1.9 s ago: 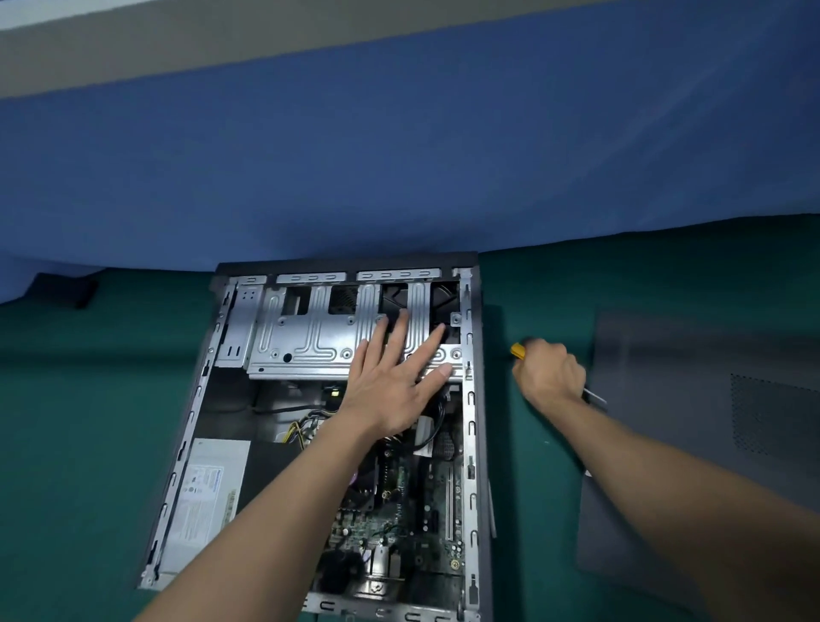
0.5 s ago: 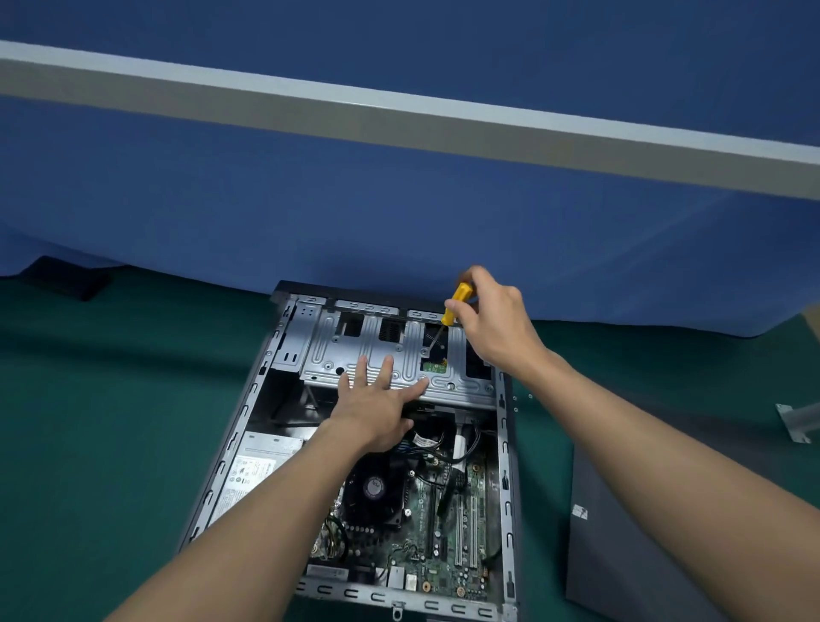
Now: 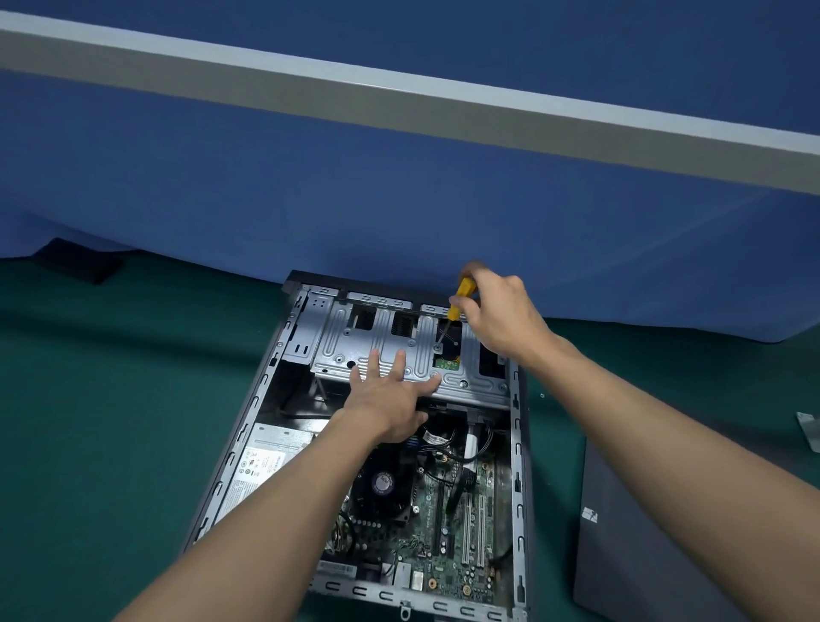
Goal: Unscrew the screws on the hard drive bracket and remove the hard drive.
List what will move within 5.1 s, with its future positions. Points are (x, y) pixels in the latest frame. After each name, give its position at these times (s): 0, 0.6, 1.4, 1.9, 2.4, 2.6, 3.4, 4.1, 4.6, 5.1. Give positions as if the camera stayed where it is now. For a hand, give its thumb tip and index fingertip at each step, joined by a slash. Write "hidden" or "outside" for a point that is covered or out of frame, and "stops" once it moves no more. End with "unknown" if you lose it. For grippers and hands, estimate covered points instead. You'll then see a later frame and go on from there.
right hand: (452, 293)/(461, 288) (446, 297)/(463, 302) (440, 311)/(466, 306) (457, 298)/(472, 308) (433, 299)/(469, 303) (451, 302)/(469, 306) (446, 306)/(455, 311) (451, 301)/(455, 311) (461, 303)/(453, 310) (460, 301)/(448, 309)

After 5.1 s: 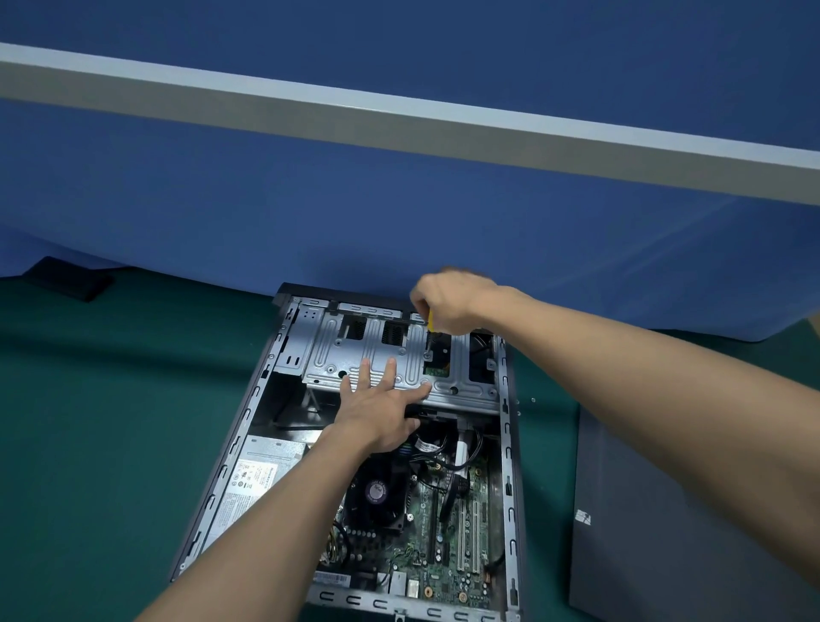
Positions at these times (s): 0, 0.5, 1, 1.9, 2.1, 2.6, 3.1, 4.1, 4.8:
right hand: (447, 309)/(436, 317) (440, 315)/(432, 323) (431, 324)/(445, 320) (420, 318)/(448, 317) (443, 308)/(449, 314) (449, 312)/(444, 310) (421, 310)/(451, 312) (442, 311)/(448, 313) (445, 309)/(455, 312)

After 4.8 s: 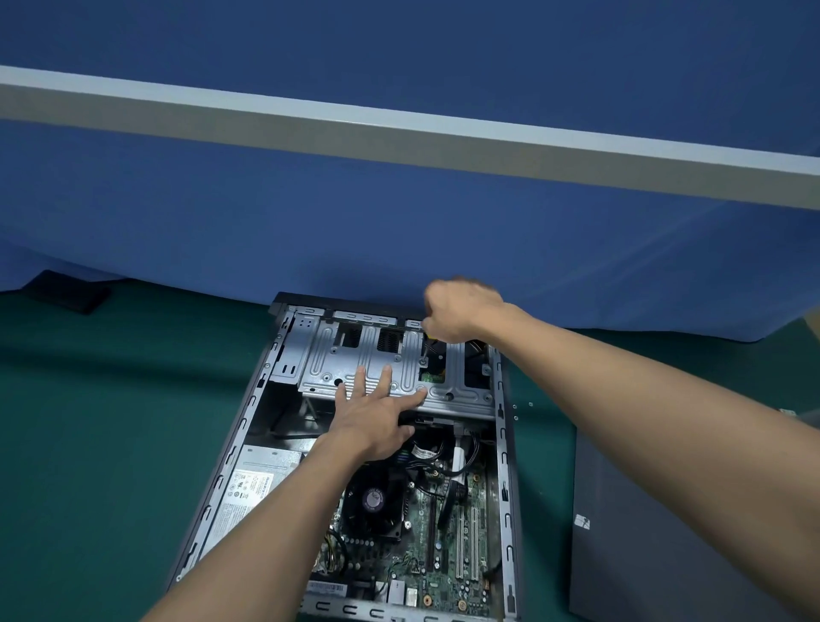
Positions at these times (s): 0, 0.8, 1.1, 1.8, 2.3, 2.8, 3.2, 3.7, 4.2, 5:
yellow-handled screwdriver: (430, 324) (431, 322) (432, 336) (437, 333) (443, 312) (495, 307) (543, 336) (569, 359) (587, 370) (590, 410)
left hand: (413, 423)/(424, 384) (413, 423)/(424, 384) (413, 424)/(424, 384) (416, 390)/(410, 387) (423, 359)/(420, 358) (420, 355)/(420, 356) (416, 352)/(412, 357) (414, 354)/(413, 353) (442, 348)/(434, 344) (543, 405)/(550, 398)
right hand: (439, 316)/(448, 318) (442, 319)/(438, 318) (435, 316)/(449, 320) (425, 311)/(456, 316) (433, 315)/(438, 309) (477, 305)/(488, 305) (532, 329)/(538, 336) (564, 355)/(563, 362) (586, 351)/(587, 369) (550, 405)/(551, 409)

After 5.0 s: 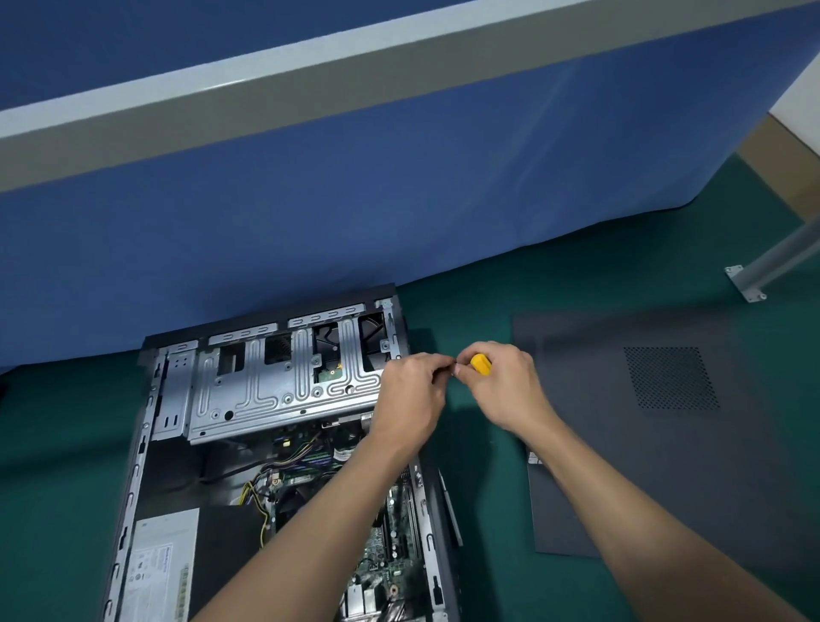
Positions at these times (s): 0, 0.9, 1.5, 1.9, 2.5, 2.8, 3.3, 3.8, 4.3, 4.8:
yellow-handled screwdriver: (480, 364) (463, 381) (443, 431) (473, 491) stops
hard drive with green circuit board: (329, 369) (329, 369) (329, 369) (330, 373) (360, 421) (362, 425) (361, 477) (331, 488) (227, 419) (271, 385)
left hand: (443, 368)/(451, 358) (418, 359)/(391, 315) (297, 436)/(295, 425) (335, 421)/(317, 423) (353, 425)/(362, 420) (350, 462)/(331, 418) (364, 483)/(358, 468) (312, 487)/(298, 490) (251, 437)/(225, 426) (282, 411)/(262, 389)
right hand: (455, 364)/(456, 369) (465, 394)/(463, 392) (467, 430)/(455, 426) (419, 392)/(415, 409) (413, 397)/(420, 409) (413, 396)/(421, 413) (415, 395)/(424, 410) (414, 395)/(429, 404) (362, 408)/(362, 411) (340, 431)/(350, 476)

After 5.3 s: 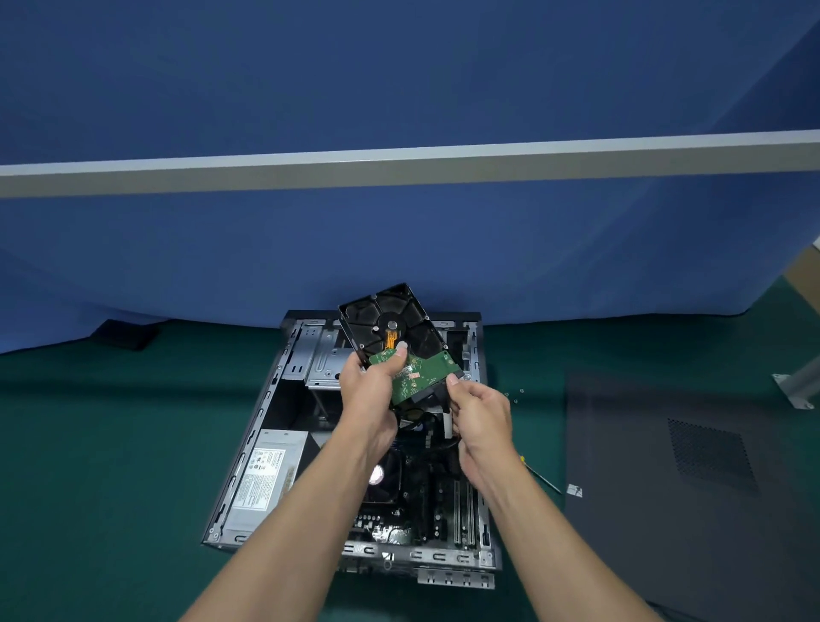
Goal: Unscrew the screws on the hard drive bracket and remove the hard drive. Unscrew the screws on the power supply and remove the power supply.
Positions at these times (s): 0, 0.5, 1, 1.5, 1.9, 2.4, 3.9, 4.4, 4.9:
hard drive with green circuit board: (398, 344) (363, 319) (393, 315) (386, 327) (383, 326) (532, 339) (596, 399) stops
black SATA data cable with white tag: (447, 425) (447, 425) (447, 399) (441, 408) (440, 428) (440, 428) (440, 428) (435, 470) (432, 502)
black drive power cable: (446, 444) (434, 423) (415, 408) (415, 408) hidden hidden hidden hidden hidden
left hand: (414, 353)/(396, 347) (380, 327)/(364, 319) (409, 324)/(394, 316) (402, 331)/(385, 326) (403, 329)/(387, 330) (544, 363)/(533, 349) (435, 388)/(422, 359) (355, 425)/(349, 379) (342, 429)/(346, 383)
right hand: (445, 378)/(433, 397) (438, 419)/(438, 408) (427, 347)/(425, 375) (423, 355)/(415, 381) (457, 364)/(440, 379) (520, 336)/(546, 327) (486, 380)/(485, 375) (440, 499)/(436, 502) (453, 444)/(444, 448)

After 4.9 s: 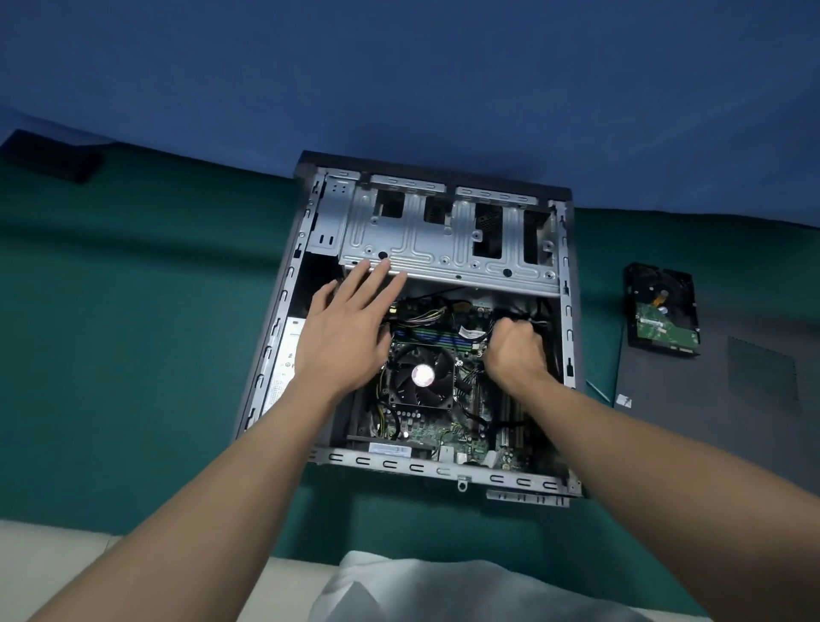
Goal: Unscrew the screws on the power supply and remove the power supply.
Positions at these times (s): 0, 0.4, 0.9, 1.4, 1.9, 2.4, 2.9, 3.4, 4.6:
black SATA data cable with white tag: (523, 430) (511, 427) (532, 397) (513, 395) (509, 398) (647, 261) (702, 310) (685, 288) (685, 288)
left hand: (387, 324)/(396, 267) (385, 324)/(395, 266) (386, 323)/(396, 265) (385, 324)/(395, 266) (386, 335)/(397, 267) (473, 322)/(474, 257) (503, 323)/(507, 257) (415, 310)/(408, 256) (374, 324)/(375, 262)
right hand: (514, 350)/(500, 352) (504, 334)/(499, 349) (495, 341)/(497, 359) (497, 340)/(498, 342) (522, 304)/(526, 285) (770, 289)/(793, 279) (687, 355)/(701, 351) (654, 317)/(646, 307) (443, 302)/(460, 323)

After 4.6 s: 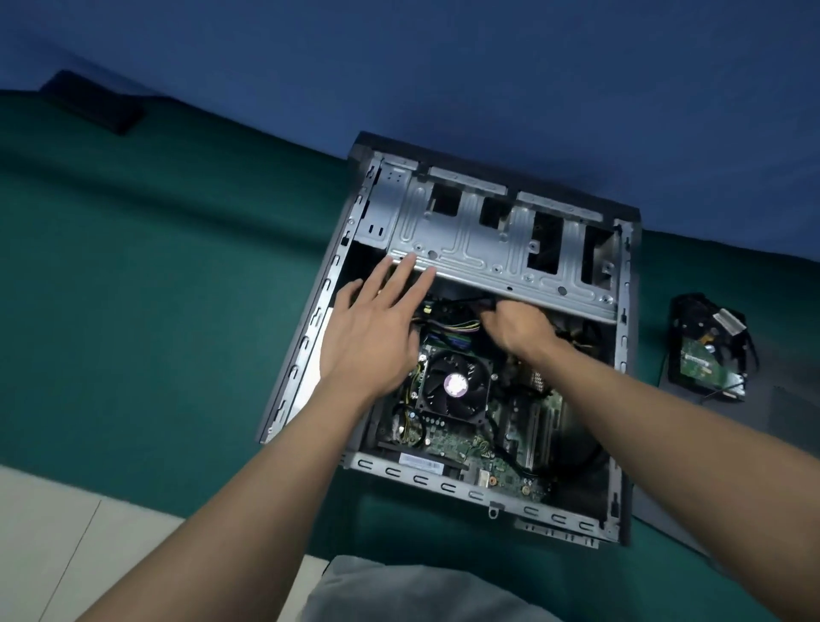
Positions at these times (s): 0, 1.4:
right hand: (483, 309)/(497, 334) (480, 318)/(481, 303)

